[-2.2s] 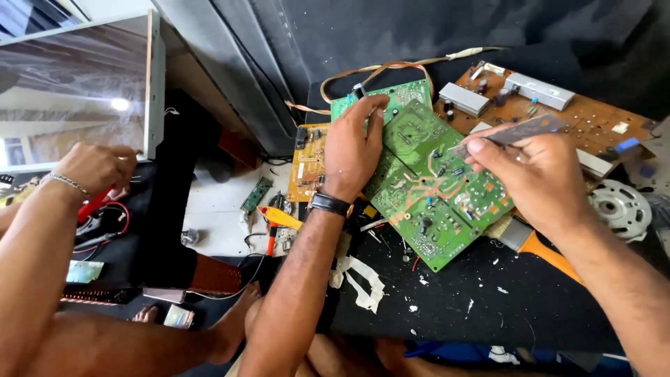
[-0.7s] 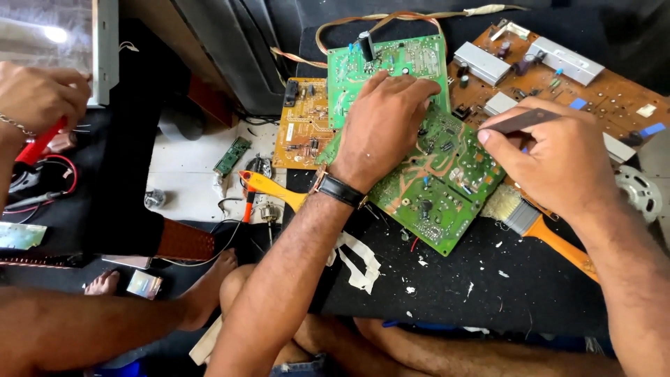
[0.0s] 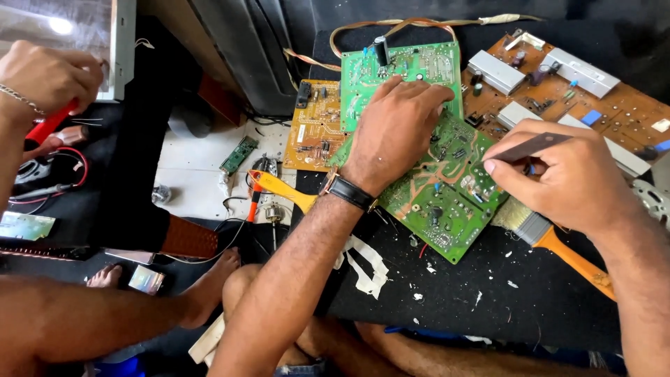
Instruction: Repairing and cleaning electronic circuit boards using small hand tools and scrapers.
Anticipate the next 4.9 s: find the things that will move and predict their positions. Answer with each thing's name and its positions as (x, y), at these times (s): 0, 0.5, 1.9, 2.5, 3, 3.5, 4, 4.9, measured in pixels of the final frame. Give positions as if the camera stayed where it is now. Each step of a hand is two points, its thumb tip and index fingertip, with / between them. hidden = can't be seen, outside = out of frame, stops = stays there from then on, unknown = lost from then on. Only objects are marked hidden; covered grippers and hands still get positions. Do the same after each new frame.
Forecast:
flat metal scraper blade: (527, 149) (523, 160) (505, 178) (504, 175) (504, 175) (505, 174) (504, 175) (503, 170)
right hand: (498, 169)/(492, 165) (495, 180)/(488, 175) (477, 192)/(472, 188) (476, 188)/(472, 186) (477, 192)/(470, 188) (477, 191)/(471, 188) (477, 192)/(472, 192) (476, 185)/(471, 185)

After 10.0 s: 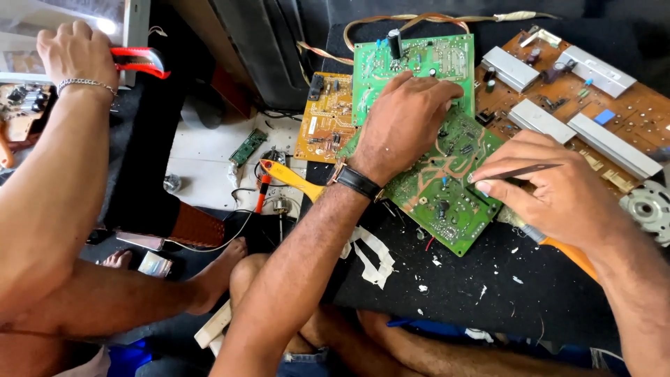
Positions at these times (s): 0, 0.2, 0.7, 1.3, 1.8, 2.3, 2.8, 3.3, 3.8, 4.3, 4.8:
right hand: (483, 189)/(481, 187) (483, 191)/(479, 189) (483, 187)/(478, 184) (482, 193)/(478, 190) (482, 193)/(478, 190) (480, 190)/(477, 186) (481, 191)/(478, 188) (482, 194)/(479, 191) (480, 194)/(477, 191) (482, 189)/(477, 187) (481, 180)/(475, 174)

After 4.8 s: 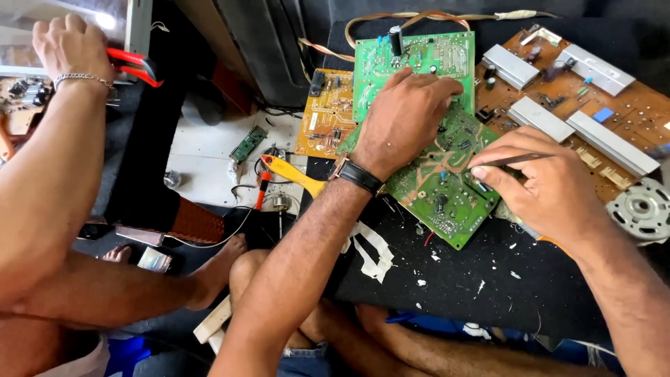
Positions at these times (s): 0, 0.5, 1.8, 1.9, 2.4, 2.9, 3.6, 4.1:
flat metal scraper blade: (512, 160) (516, 166) (515, 170) (516, 171) stops
right hand: (481, 175)/(476, 169) (483, 183)/(477, 176) (477, 188)/(474, 184) (479, 188)/(476, 184) (478, 192)/(477, 190) (479, 190)/(475, 184) (478, 193)/(477, 189) (480, 194)/(477, 191)

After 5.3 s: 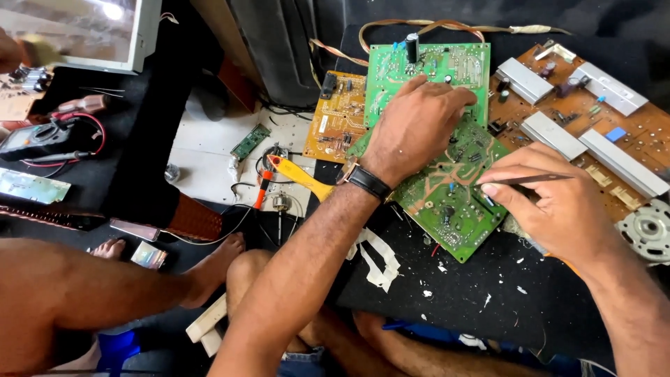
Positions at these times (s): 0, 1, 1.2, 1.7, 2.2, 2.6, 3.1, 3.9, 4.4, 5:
flat metal scraper blade: (524, 180) (527, 182) (526, 179) (525, 177) (525, 180) (541, 167) (528, 154) stops
left hand: (457, 112)/(468, 101) (459, 111)/(471, 102) (459, 112)/(470, 101) (459, 112)/(470, 102) (456, 114)/(470, 103) (465, 96)/(457, 83) (477, 164)/(470, 162) (476, 206)/(471, 204) (474, 189)/(466, 182) (449, 129)/(445, 130)
right hand: (489, 193)/(484, 186) (491, 194)/(487, 187) (491, 189)/(488, 182) (489, 190)/(485, 182) (488, 193)/(486, 186) (504, 170)/(503, 162) (506, 166)/(505, 155) (502, 167)/(499, 154) stops

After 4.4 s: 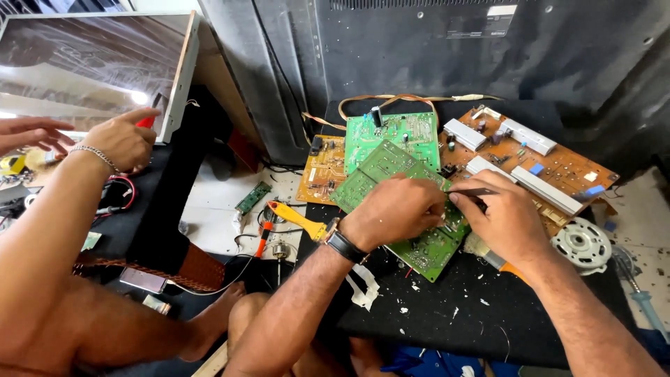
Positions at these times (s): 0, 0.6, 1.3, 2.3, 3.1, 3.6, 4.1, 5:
flat metal scraper blade: (471, 192) (473, 191) (473, 197) (461, 208) (466, 222) (466, 225) stops
left hand: (437, 220)/(430, 215) (410, 173)/(407, 174) (408, 189)/(412, 186) (444, 145)/(454, 151) (459, 166)/(458, 169) stops
right hand: (455, 201)/(454, 192) (455, 200)/(456, 195) (451, 203)/(450, 197) (448, 213)/(445, 205) (444, 229)/(437, 220) (450, 232)/(440, 225) (450, 232)/(440, 226) (449, 237)/(438, 229)

